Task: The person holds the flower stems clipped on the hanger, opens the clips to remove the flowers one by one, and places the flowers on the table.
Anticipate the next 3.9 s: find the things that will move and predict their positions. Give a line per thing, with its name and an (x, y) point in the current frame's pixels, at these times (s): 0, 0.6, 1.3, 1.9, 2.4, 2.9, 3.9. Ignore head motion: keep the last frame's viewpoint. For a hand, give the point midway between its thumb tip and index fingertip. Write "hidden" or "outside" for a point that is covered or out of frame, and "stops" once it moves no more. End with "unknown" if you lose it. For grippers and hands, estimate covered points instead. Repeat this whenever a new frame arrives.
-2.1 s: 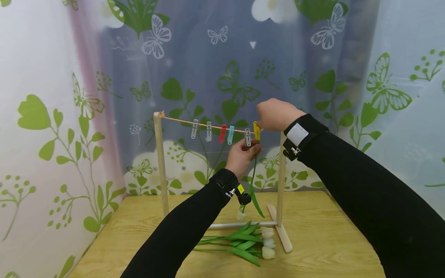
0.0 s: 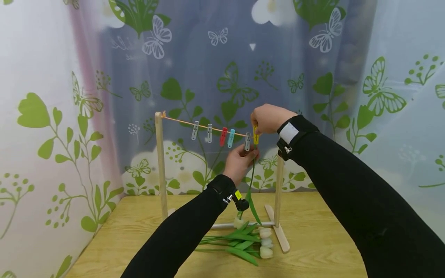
white tulip with green stem: (250, 186) (251, 190) (247, 190) (245, 191) (241, 189) (239, 189) (236, 187)
yellow clothespin: (256, 135) (257, 134) (256, 131) (254, 120) stops
left hand: (256, 150) (258, 156) (251, 155) (247, 154) (241, 152) (240, 153) (237, 151)
right hand: (255, 133) (256, 132) (255, 132) (250, 120) (249, 148) (245, 170) (233, 190)

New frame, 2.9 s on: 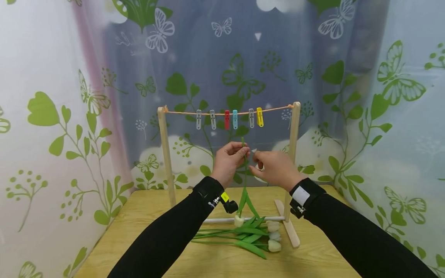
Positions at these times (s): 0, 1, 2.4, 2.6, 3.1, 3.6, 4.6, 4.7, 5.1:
white tulip with green stem: (245, 184) (242, 182) (245, 174) (246, 174) (246, 170) (245, 164) (244, 162) stops
left hand: (246, 147) (242, 146) (219, 154) (217, 156) (212, 161) (213, 162) stops
right hand: (251, 165) (240, 185) (248, 179) (249, 178) (251, 173) (252, 168) (248, 161) stops

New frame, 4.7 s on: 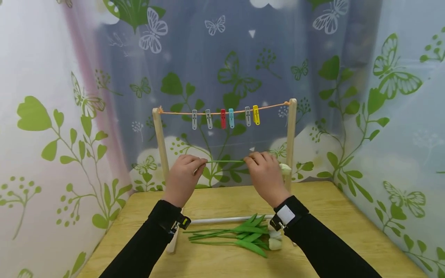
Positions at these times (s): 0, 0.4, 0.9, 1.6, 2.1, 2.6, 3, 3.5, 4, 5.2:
white tulip with green stem: (241, 161) (239, 161) (239, 169) (240, 172) (239, 173) (240, 178) (238, 180) (238, 181) (237, 182) (236, 187)
left hand: (207, 163) (208, 165) (207, 173) (206, 176) (206, 177) (205, 180) (205, 181) (205, 182) (204, 183) (204, 189)
right hand: (246, 161) (243, 161) (244, 167) (245, 170) (245, 171) (244, 174) (244, 176) (243, 177) (242, 178) (241, 183)

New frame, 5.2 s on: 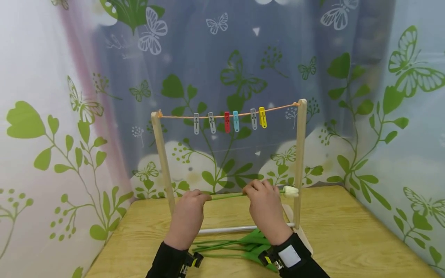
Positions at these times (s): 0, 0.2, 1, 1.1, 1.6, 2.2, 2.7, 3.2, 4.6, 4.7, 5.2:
white tulip with green stem: (242, 195) (242, 195) (241, 198) (241, 199) (241, 201) (241, 203) (240, 204) (240, 206) (240, 212) stops
left hand: (208, 197) (207, 197) (207, 200) (207, 200) (207, 201) (208, 204) (208, 205) (209, 207) (210, 212) stops
right hand: (247, 191) (246, 192) (245, 195) (245, 195) (245, 196) (245, 199) (245, 200) (245, 202) (243, 207) stops

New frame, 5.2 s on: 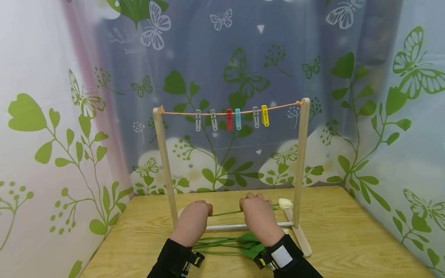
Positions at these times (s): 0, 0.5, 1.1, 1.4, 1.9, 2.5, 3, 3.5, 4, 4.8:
white tulip with green stem: (240, 212) (239, 213) (239, 215) (239, 216) (239, 218) (238, 221) (238, 222) (238, 224) (239, 226) (238, 228)
left hand: (210, 211) (210, 212) (210, 215) (210, 215) (211, 217) (209, 219) (208, 219) (208, 219) (209, 222) (210, 224)
right hand: (243, 206) (243, 207) (243, 209) (243, 211) (243, 213) (244, 216) (244, 217) (244, 218) stops

